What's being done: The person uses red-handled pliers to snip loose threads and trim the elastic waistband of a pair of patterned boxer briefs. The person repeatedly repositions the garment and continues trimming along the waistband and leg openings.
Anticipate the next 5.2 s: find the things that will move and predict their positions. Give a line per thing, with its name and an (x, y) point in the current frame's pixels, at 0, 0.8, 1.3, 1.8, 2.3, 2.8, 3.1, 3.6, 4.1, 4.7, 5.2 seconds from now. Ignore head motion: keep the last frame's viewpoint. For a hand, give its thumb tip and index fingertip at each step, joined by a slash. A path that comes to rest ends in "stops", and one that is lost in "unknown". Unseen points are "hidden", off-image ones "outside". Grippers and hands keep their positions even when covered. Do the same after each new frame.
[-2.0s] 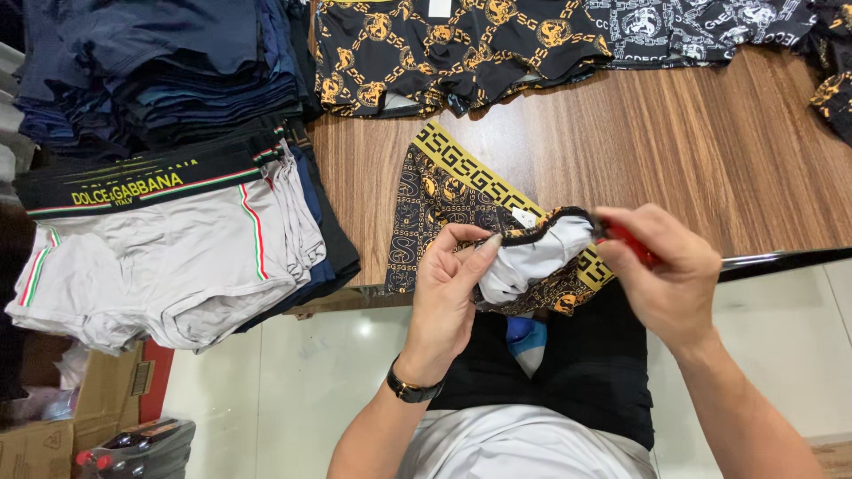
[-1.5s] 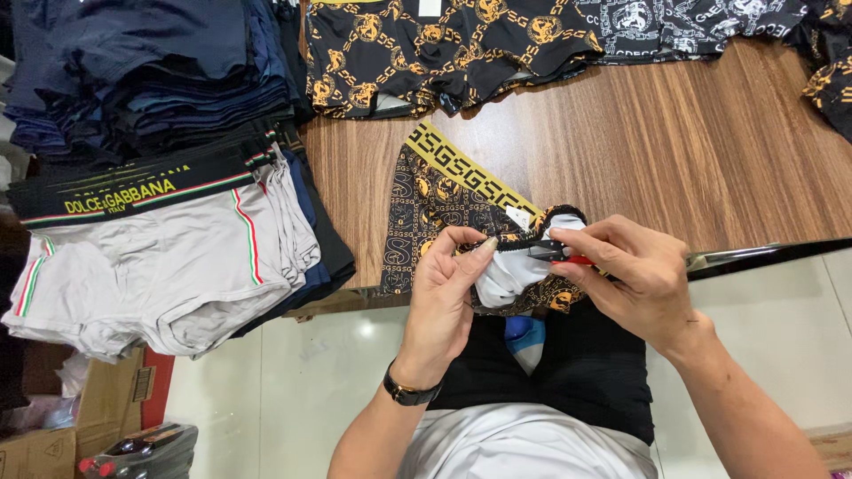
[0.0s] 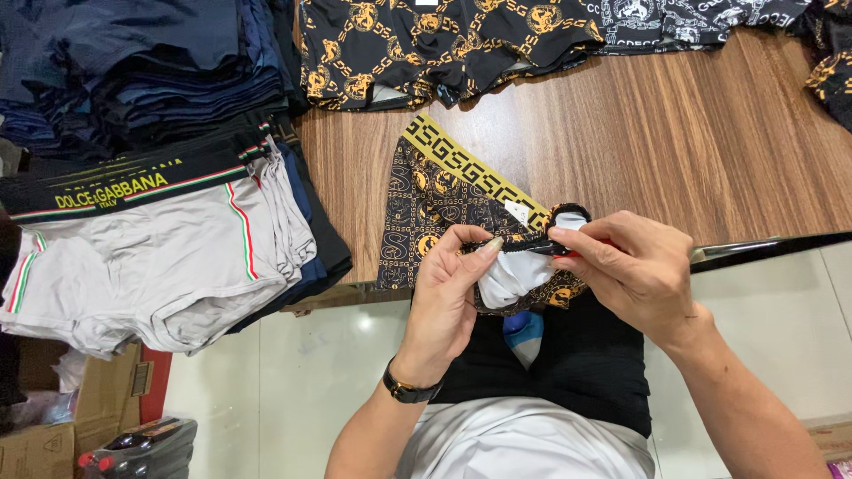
red-handled thread snips: (556, 247) (625, 223) (616, 213) (603, 222) (569, 295) (572, 291) (575, 284) stops
left hand: (487, 247)/(488, 236) (486, 254)/(494, 249) (453, 247)/(469, 243) (490, 256)/(465, 266) (498, 252)/(475, 265) (500, 251)/(478, 265) (502, 252)/(481, 267) (500, 250)/(484, 267) (505, 255)/(486, 271) stops
right hand: (554, 258)/(556, 228) (587, 217)/(582, 222) (581, 217)/(572, 228) (581, 219)/(569, 227) (548, 302)/(567, 281) (550, 293)/(574, 278) (554, 288)/(574, 272) (554, 288)/(577, 269) (553, 286)/(574, 269) (553, 287)/(573, 266) (559, 290)/(574, 267)

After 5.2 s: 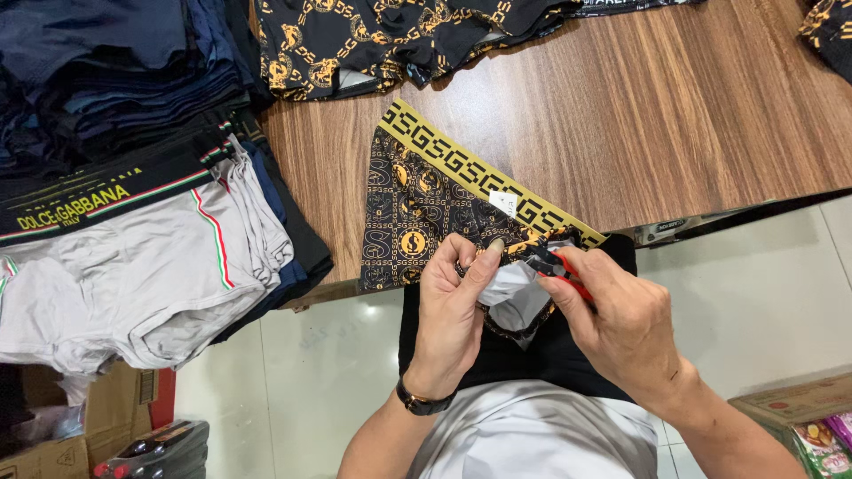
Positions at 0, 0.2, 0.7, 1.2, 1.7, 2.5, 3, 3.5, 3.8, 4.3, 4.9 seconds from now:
black and gold patterned boxer briefs with yellow waistband: (471, 221) (471, 221) (469, 222) (476, 228) (480, 230) (474, 243) (472, 243) (476, 239) (496, 210) (474, 184) (474, 186)
red-handled thread snips: (560, 269) (560, 269) (552, 270) (663, 232) (682, 214) (675, 200) (668, 203) (666, 196) (675, 89) (672, 84) (664, 61)
left hand: (489, 250)/(466, 267) (487, 250)/(467, 269) (481, 247)/(462, 266) (462, 235)/(450, 239) (467, 256)/(452, 241) (430, 279)/(428, 264) (453, 307)/(441, 278) (454, 290)/(450, 265) (450, 189)/(450, 187) (424, 141)/(411, 115) (454, 218)/(468, 200)
right hand: (545, 280)/(559, 254) (546, 278)/(559, 253) (546, 282)/(559, 263) (585, 244)/(635, 264) (610, 221)/(656, 246) (623, 201)/(669, 236) (622, 198)/(662, 231) (617, 193)/(662, 222) (603, 102)/(662, 123) (634, 98)/(690, 94) (526, 196)/(489, 141)

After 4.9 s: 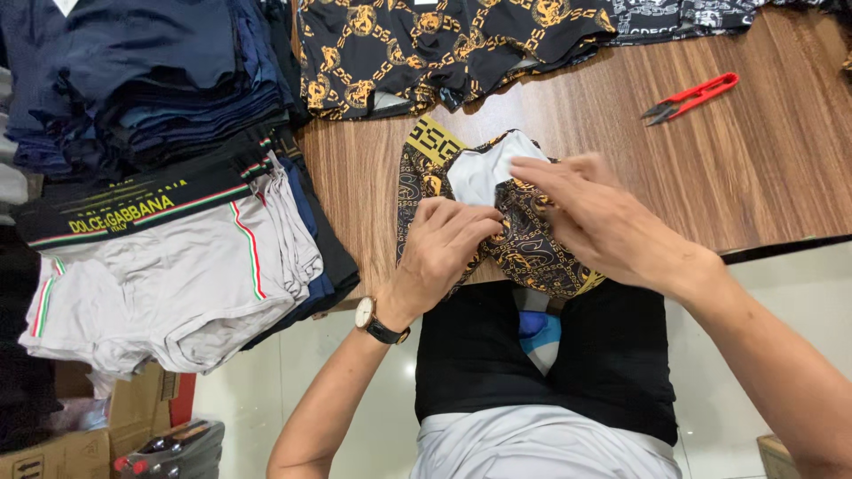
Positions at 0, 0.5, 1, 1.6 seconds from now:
black and gold patterned boxer briefs with yellow waistband: (501, 210) (505, 209) (509, 212) (526, 194)
left hand: (479, 240)/(495, 224) (480, 261)/(494, 247) (481, 258)/(486, 250) (418, 182)/(413, 167)
right hand: (551, 222)/(518, 168) (572, 211)/(575, 201) (573, 232)/(576, 218) (703, 108)/(706, 86)

